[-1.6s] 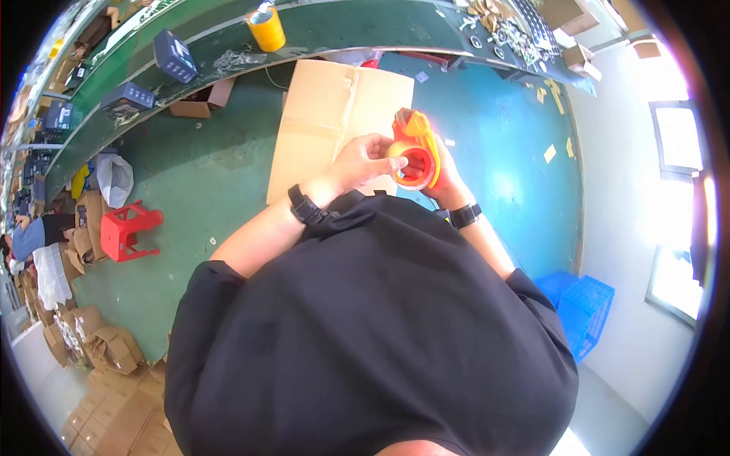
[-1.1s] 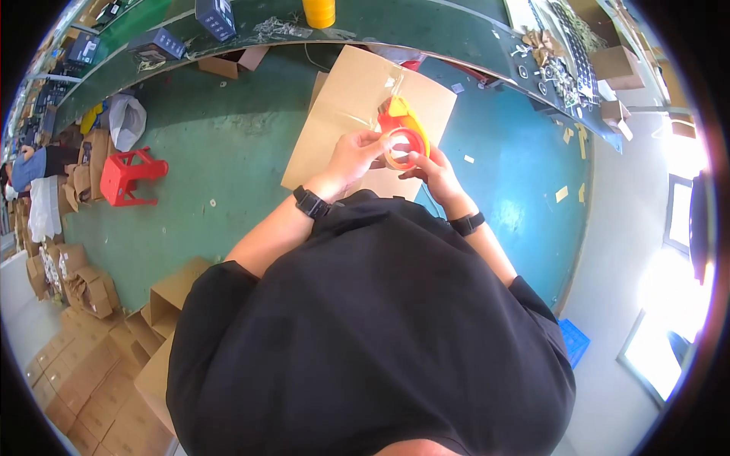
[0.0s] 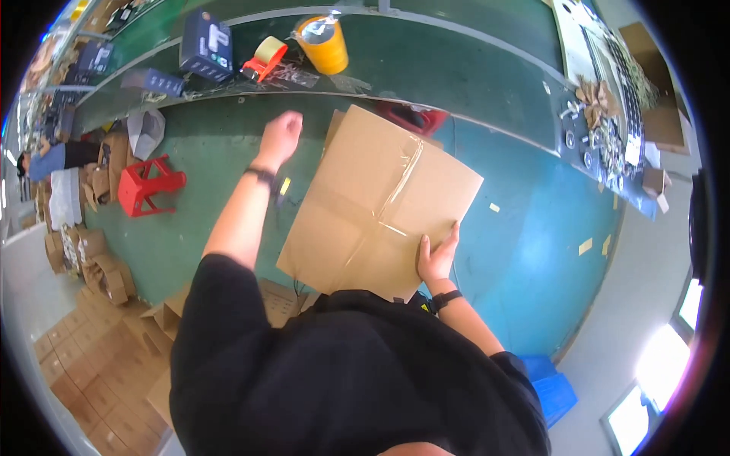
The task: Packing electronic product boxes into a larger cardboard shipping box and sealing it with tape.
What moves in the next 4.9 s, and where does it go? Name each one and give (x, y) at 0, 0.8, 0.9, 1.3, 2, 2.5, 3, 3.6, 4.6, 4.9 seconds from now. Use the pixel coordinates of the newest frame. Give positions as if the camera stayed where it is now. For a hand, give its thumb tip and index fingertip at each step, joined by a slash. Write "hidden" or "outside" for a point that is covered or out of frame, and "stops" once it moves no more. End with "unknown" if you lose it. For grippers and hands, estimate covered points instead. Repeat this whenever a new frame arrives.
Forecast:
taped cardboard shipping box: (379, 211) (352, 182) (330, 187) (192, 226) (106, 272) (91, 299) (95, 325) (117, 355) (122, 361) (123, 361)
left hand: (295, 121)/(295, 121) (256, 192)/(283, 185) (232, 187)/(259, 183) (122, 245)/(138, 233) (91, 313)/(97, 313) (93, 334)/(97, 331) (113, 357)/(113, 355) (138, 365)/(135, 359) (135, 361)/(142, 365) (138, 360)/(144, 360)
right hand: (426, 236)/(457, 221) (480, 122)/(459, 118) (411, 96)/(382, 98) (180, 142)/(173, 148) (112, 187)/(119, 195) (77, 235)/(84, 240) (78, 281)/(84, 287) (103, 332)/(106, 331) (116, 340)/(122, 332) (116, 339)/(120, 331)

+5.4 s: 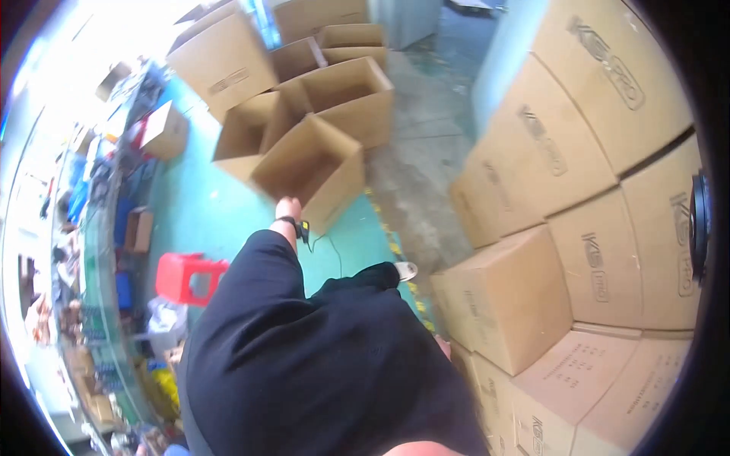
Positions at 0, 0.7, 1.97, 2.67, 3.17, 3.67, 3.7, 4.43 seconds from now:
open cardboard shipping box: (222, 63) (222, 63) (153, 93) (109, 116) (127, 118) stops
dark product box: hidden (92, 201) (92, 201) (92, 201) (92, 201) (85, 178) (84, 174) (109, 106)
left hand: (291, 207)/(290, 209) (222, 292)/(224, 295) (149, 270)/(151, 273) (128, 229)/(129, 232) (90, 209)/(80, 211) (81, 186)/(79, 181) (79, 182)/(77, 177) (95, 179)/(91, 174)
right hand: (433, 327)/(425, 333) (322, 262)/(333, 261) (122, 62)/(128, 60) (100, 105)/(101, 104) (128, 108)/(128, 106) (103, 124)/(103, 119) (97, 128)/(98, 124) (111, 98)/(115, 98)

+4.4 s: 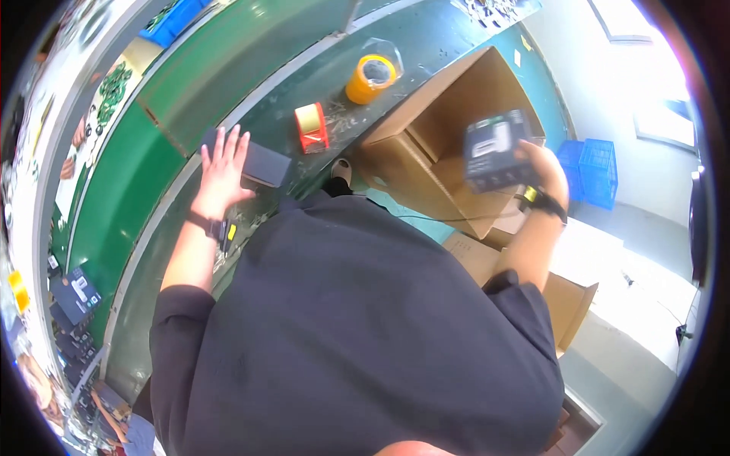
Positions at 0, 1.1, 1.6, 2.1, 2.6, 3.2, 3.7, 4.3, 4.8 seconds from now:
dark product box: (498, 150) (422, 104) stops
dark product box: (253, 161) (285, 122) (570, 111) (488, 136) (432, 121) (428, 118) stops
left hand: (246, 187)/(247, 134) (245, 183)/(213, 151) (514, 91)/(556, 57) (274, 173)/(268, 168) (314, 211)/(309, 211) (301, 240)/(294, 238) (272, 249)/(267, 245) (259, 264)/(256, 263) (251, 236)/(253, 248)
right hand: (522, 140)/(518, 153) (453, 94)/(451, 88) (548, 153)/(573, 77) (499, 130)/(502, 142) (405, 124)/(418, 136) (402, 130)/(407, 136) (391, 135)/(387, 137) (391, 128)/(386, 134) (425, 128)/(430, 120)

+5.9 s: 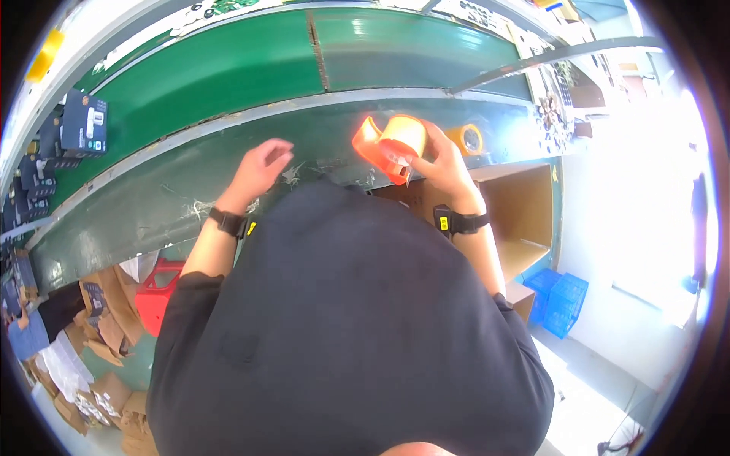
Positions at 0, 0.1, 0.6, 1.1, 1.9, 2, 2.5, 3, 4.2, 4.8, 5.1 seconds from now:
orange tape dispenser: (384, 149) (382, 155) (380, 169) (357, 186) (374, 143) stops
nearly empty pale tape roll: (403, 138) (401, 145) (398, 152) (384, 166) (183, 22) outside outside hidden hidden hidden hidden
wrapped stack of yellow tape rolls: (465, 140) (465, 140) (465, 140) (465, 140) (465, 140) (465, 140) (465, 140) (451, 135) (460, 126) (407, 157) (380, 128)
left hand: (289, 158)/(289, 148) (330, 154)/(334, 130) (370, 140)/(377, 130) (353, 156)/(366, 148) (165, 49)/(178, 53) (135, 11)/(145, 12) (264, 183)/(260, 175) (277, 250)/(269, 250) (424, 132)/(417, 119) (397, 143)/(399, 136) (372, 114)/(372, 107)
right hand: (408, 156)/(415, 122) (409, 165)/(414, 121) (418, 154)/(412, 146) (346, 146)/(350, 137) (389, 153)/(382, 152) (392, 167)/(386, 168) (412, 166)/(408, 168) (464, 121)/(468, 116) (485, 129)/(482, 138) (444, 141)/(436, 155) (429, 137)/(421, 138)

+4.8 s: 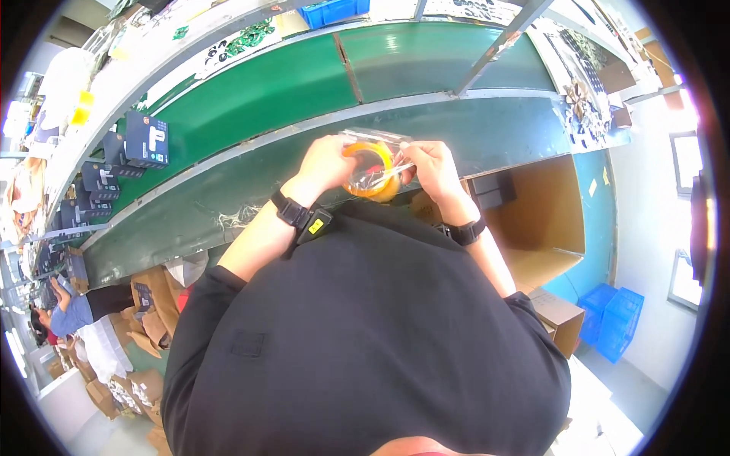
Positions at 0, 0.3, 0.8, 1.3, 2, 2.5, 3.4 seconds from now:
wrapped stack of yellow tape rolls: (371, 170) (338, 145) (292, 111) (345, 158) (352, 155) (417, 142) (457, 144)
single full yellow tape roll: hidden hidden hidden hidden (338, 140) (215, 172) (269, 204)
left hand: (359, 157)/(364, 149) (323, 132)/(325, 125) (255, 122)/(265, 125) (325, 138)/(328, 131) (355, 167)/(339, 165) (206, 164)/(212, 164) (256, 214)/(260, 203)
right hand: (403, 145)/(398, 163) (397, 145)/(385, 148) (414, 159)/(411, 138) (363, 204)/(362, 113) (352, 202)/(363, 133) (402, 148)/(435, 130) (423, 160)/(421, 161)

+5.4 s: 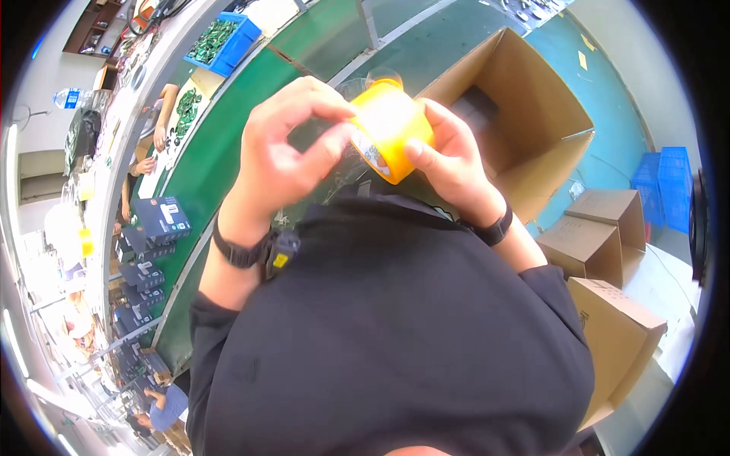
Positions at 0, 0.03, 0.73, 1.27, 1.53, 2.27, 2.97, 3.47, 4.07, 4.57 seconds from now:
single full yellow tape roll: (388, 131) (393, 131) (421, 132) (419, 134) (420, 133) (427, 130) (413, 138) (407, 140) (402, 140) (380, 128)
left hand: (347, 131)/(354, 114) (354, 137)/(362, 124) (396, 137)/(406, 129) (402, 129)/(411, 120) (403, 127)/(412, 118) (390, 139)/(383, 132) (380, 144)/(374, 137) (373, 149)/(369, 137) (368, 147)/(367, 139) (341, 132)/(341, 128)
right hand: (411, 144)/(392, 117) (417, 143)/(394, 112) (479, 148)/(423, 98) (479, 139)/(424, 96) (478, 138)/(426, 93) (427, 156)/(426, 126) (413, 155)/(415, 131) (406, 153)/(407, 131) (401, 149)/(402, 135) (374, 135)/(380, 122)

